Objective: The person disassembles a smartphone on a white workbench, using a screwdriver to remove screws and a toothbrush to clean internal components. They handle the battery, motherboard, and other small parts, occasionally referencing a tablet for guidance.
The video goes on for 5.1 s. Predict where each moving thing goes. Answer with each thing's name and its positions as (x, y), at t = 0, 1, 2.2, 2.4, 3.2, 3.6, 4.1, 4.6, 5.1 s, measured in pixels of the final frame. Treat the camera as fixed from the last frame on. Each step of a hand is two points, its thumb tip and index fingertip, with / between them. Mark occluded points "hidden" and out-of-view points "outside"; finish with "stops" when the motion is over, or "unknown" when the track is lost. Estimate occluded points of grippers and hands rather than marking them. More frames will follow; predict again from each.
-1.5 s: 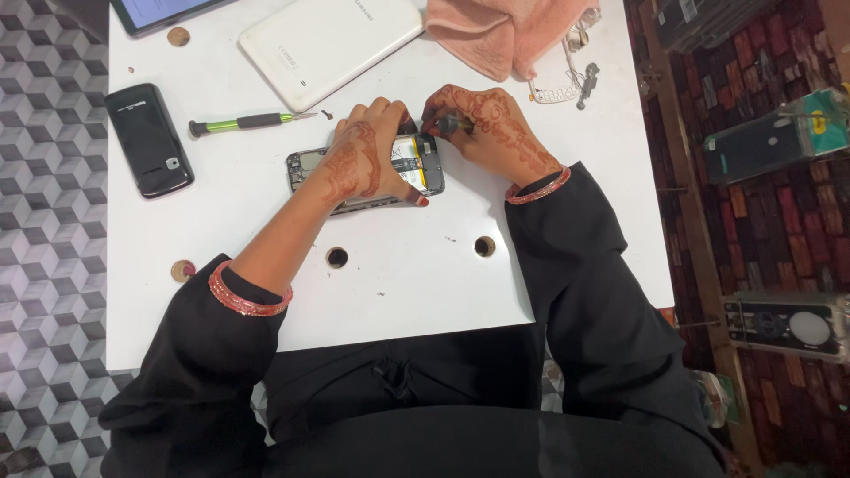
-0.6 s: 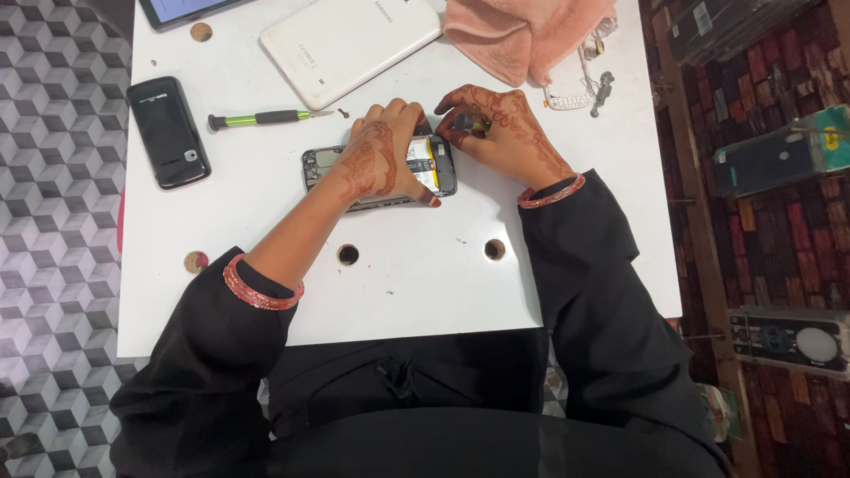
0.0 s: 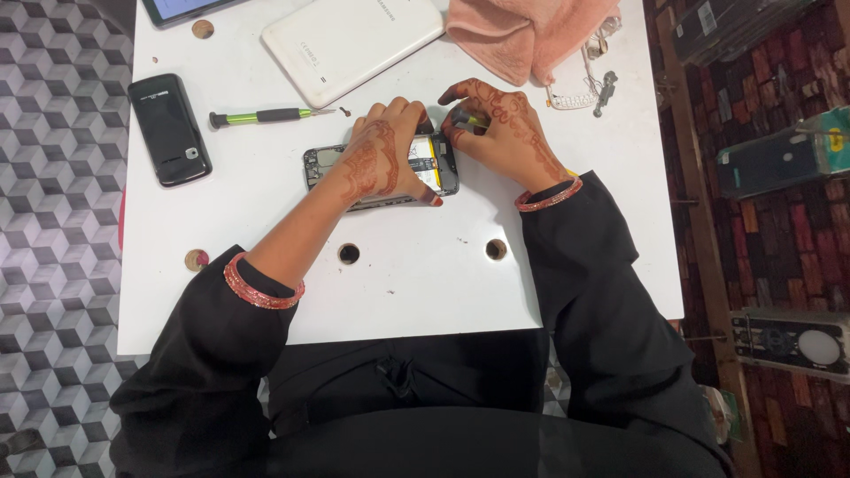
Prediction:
opened smartphone with exposed battery: (381, 173) (382, 173) (381, 173) (382, 173) (379, 177) (379, 190) stops
green and black precision screwdriver: (466, 122) (467, 121) (467, 118) (467, 119) (504, 107) (501, 93) (504, 66) (489, 71) (493, 74)
left hand: (437, 208)/(421, 125) (438, 208)/(422, 126) (438, 209)/(422, 126) (438, 208)/(423, 127) (445, 210)/(418, 129) (444, 223)/(424, 144) (451, 183)/(430, 128) (448, 164)/(423, 118) (448, 163)/(418, 122)
right hand: (452, 134)/(447, 102) (453, 139)/(442, 104) (462, 130)/(448, 103) (460, 128)/(446, 101) (499, 74)/(494, 94) (491, 74)/(496, 77) (496, 66)/(504, 57) (488, 75)/(530, 30) (503, 68)/(552, 28)

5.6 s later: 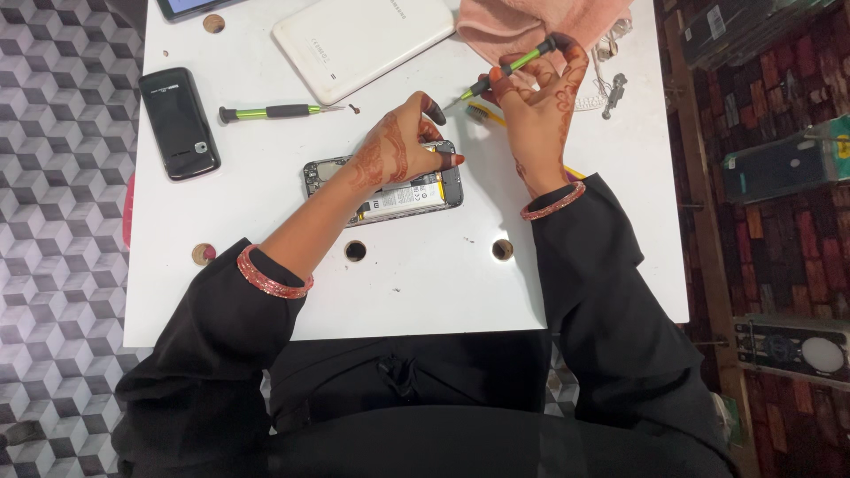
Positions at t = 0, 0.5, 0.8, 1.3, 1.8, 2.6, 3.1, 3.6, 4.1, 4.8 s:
opened smartphone with exposed battery: (382, 185) (380, 184) (380, 183) (380, 182) (392, 181) (400, 180) (401, 179) (404, 186) stops
green and black precision screwdriver: (499, 73) (482, 92) (475, 100) (474, 103) (473, 111) (481, 110) (480, 110) (487, 111) (491, 119) (491, 123)
left hand: (459, 166)/(429, 115) (460, 166)/(431, 117) (460, 166)/(431, 118) (460, 166)/(432, 119) (472, 173)/(447, 107) (450, 217)/(452, 142) (449, 215)/(451, 142) (451, 218)/(450, 161) stops
right hand: (504, 86)/(558, 35) (470, 101)/(515, 51) (460, 111)/(496, 60) (459, 117)/(492, 67) (476, 108)/(481, 73) (483, 105)/(491, 76) (476, 119)/(496, 80) (488, 113)/(510, 80) (506, 96)/(521, 87) (483, 113)/(525, 97)

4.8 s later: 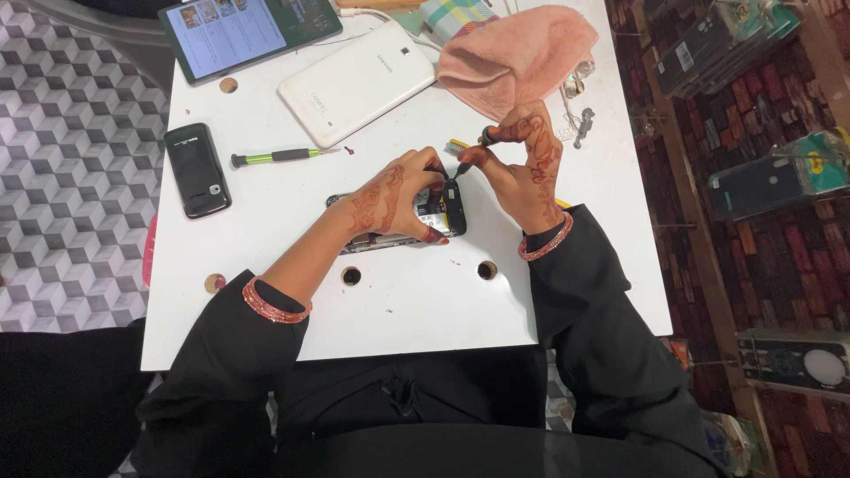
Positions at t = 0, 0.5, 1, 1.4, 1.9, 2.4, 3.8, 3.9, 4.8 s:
right hand: (463, 149)/(498, 133) (457, 151)/(495, 137) (464, 150)/(495, 135) (456, 153)/(496, 135) (462, 149)/(487, 136) (473, 151)/(481, 135) (452, 154)/(491, 129) (454, 149)/(497, 126) (471, 133)/(495, 118)

